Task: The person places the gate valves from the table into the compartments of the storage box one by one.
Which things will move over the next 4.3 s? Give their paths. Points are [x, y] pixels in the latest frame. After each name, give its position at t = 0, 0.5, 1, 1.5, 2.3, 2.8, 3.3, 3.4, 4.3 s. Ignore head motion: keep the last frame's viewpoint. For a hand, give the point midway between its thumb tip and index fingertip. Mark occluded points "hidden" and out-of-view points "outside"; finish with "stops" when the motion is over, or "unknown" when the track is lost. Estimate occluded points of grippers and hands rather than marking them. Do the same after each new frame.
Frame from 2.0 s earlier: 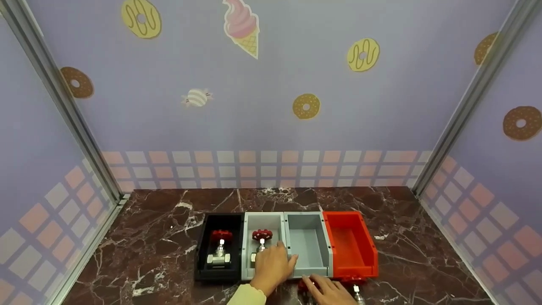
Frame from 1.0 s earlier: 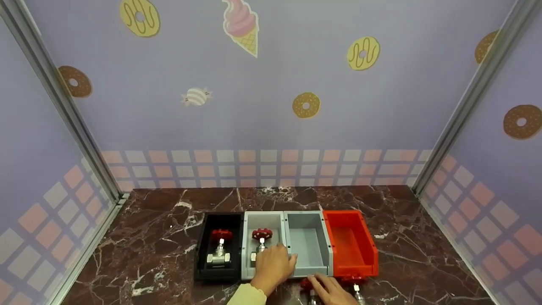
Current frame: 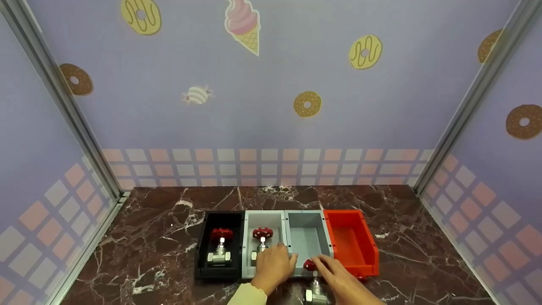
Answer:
metal gate valve with red handwheel: [316, 283] [313, 272] [312, 260] [311, 253] [308, 247] [308, 244] [304, 244] stops
right hand: [310, 279] [309, 267] [311, 256] [310, 248] [307, 241] [306, 238] [302, 239] stops

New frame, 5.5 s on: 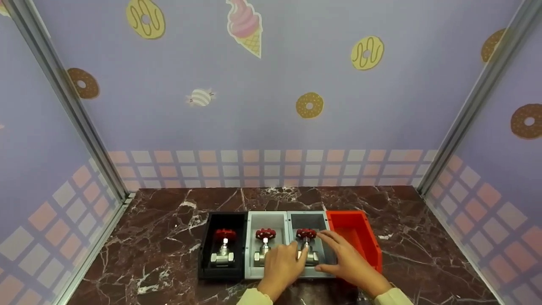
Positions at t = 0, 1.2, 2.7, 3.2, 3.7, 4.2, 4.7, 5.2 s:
metal gate valve with red handwheel: [360, 292] [360, 292] [361, 293] [361, 293] [363, 289] [365, 280] [361, 271] [359, 257]
left hand: [299, 248] [332, 252] stops
right hand: [313, 246] [350, 289] [352, 286] [355, 285] [358, 281] [359, 276] [358, 264] [359, 252]

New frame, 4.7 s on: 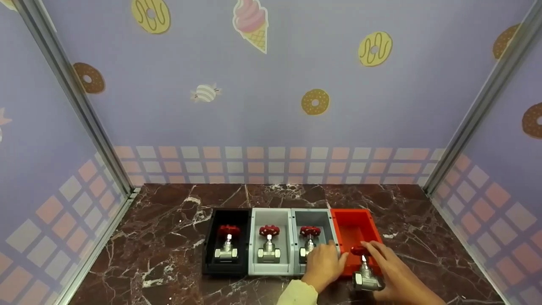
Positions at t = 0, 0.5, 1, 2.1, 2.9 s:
metal gate valve with red handwheel: [365, 269] [364, 256] [363, 248] [351, 244] [352, 243]
right hand: [363, 262] [363, 250] [362, 242] [347, 237] [347, 237]

